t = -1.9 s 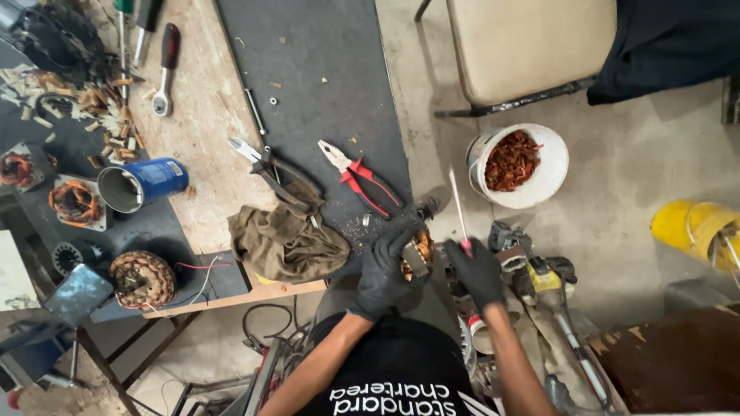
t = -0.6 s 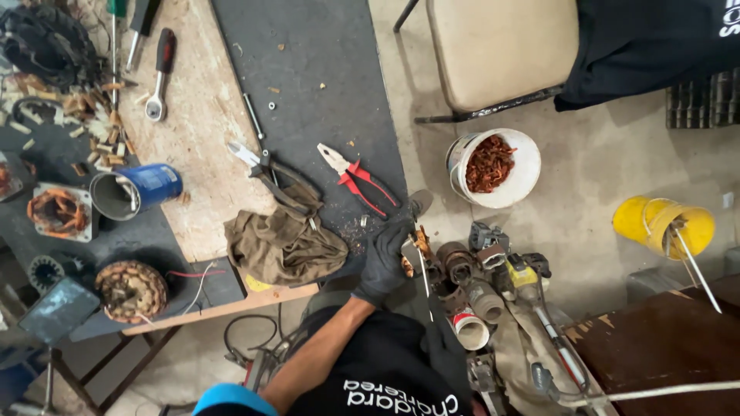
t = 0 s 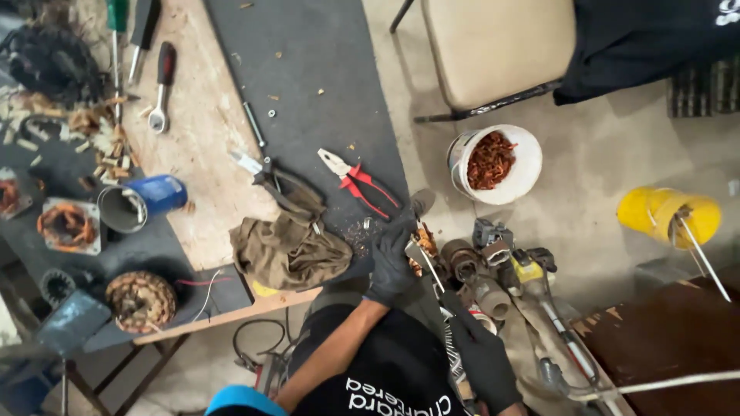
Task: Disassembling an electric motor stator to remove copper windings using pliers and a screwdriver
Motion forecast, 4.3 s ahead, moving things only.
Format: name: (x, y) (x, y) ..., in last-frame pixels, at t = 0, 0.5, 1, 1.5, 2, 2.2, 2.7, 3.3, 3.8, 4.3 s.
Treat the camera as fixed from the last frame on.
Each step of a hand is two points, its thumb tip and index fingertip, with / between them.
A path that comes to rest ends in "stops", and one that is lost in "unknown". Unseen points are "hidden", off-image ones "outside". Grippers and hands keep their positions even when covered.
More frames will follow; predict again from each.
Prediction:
red-handled screwdriver: (438, 283) (434, 277) (446, 277) (429, 277) (444, 270) (437, 280) (415, 266) (449, 281) (431, 274) (436, 282)
right hand: (455, 321)/(450, 296) (443, 319)/(444, 291) (458, 314)/(454, 289) (430, 318)/(432, 293) (457, 301)/(451, 283) (449, 317)/(445, 293) (426, 290)/(424, 268) (464, 312)/(453, 291) (427, 300)/(427, 299) (425, 298)/(432, 278)

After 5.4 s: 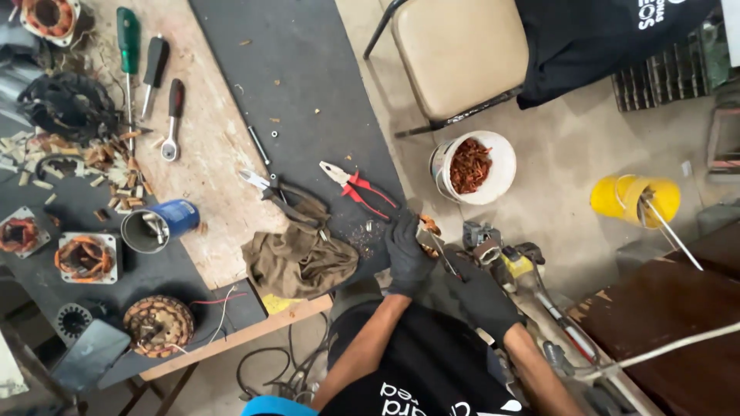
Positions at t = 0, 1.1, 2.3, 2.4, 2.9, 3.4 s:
motor stator with copper windings: (428, 237) (421, 236) (424, 236) (423, 230) (410, 238) (334, 284)
red-handled screwdriver: (447, 261) (420, 252) (430, 247) (428, 242) (493, 241) (367, 149)
left hand: (437, 242)/(416, 218) (427, 236)/(404, 225) (421, 224)/(418, 224) (430, 237)/(411, 224) (433, 248)/(407, 214) (308, 299)/(309, 262)
right hand: (447, 275)/(440, 254) (413, 290)/(424, 261) (417, 266)/(431, 244) (413, 269)/(428, 246) (490, 254)/(495, 231) (384, 161)/(373, 144)

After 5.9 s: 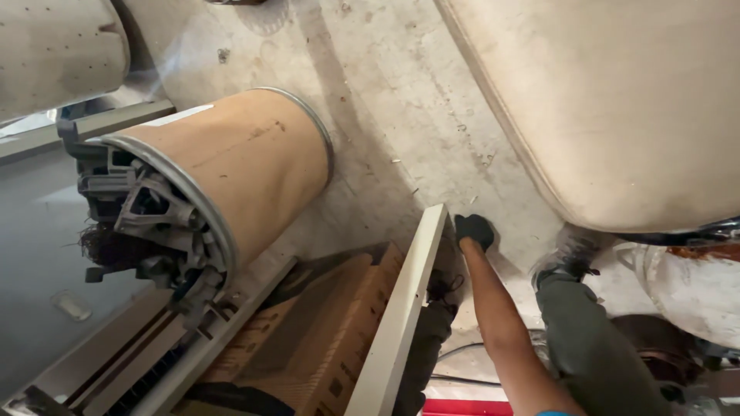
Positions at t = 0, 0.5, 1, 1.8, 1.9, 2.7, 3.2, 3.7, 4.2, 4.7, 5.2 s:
right hand: (460, 217)/(468, 224) (479, 245)/(484, 250) outside unknown

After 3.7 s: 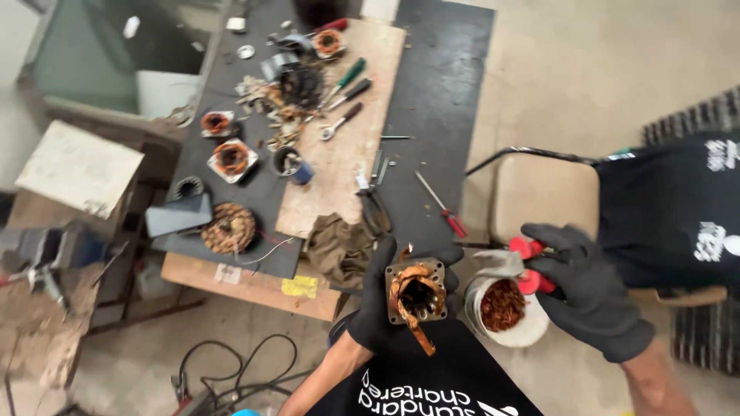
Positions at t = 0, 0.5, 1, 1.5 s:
motor stator with copper windings: (416, 292) (487, 330) (475, 344) (454, 362)
red-handled pliers: (520, 265) (583, 316) (590, 356) (538, 366)
left hand: (393, 242)/(449, 250) (495, 274)/(530, 300) (517, 310)/(523, 325) (502, 342)/(511, 347)
right hand: (539, 284)/(520, 262) (619, 311)/(569, 302) (622, 361)/(570, 364) (585, 373)/(541, 380)

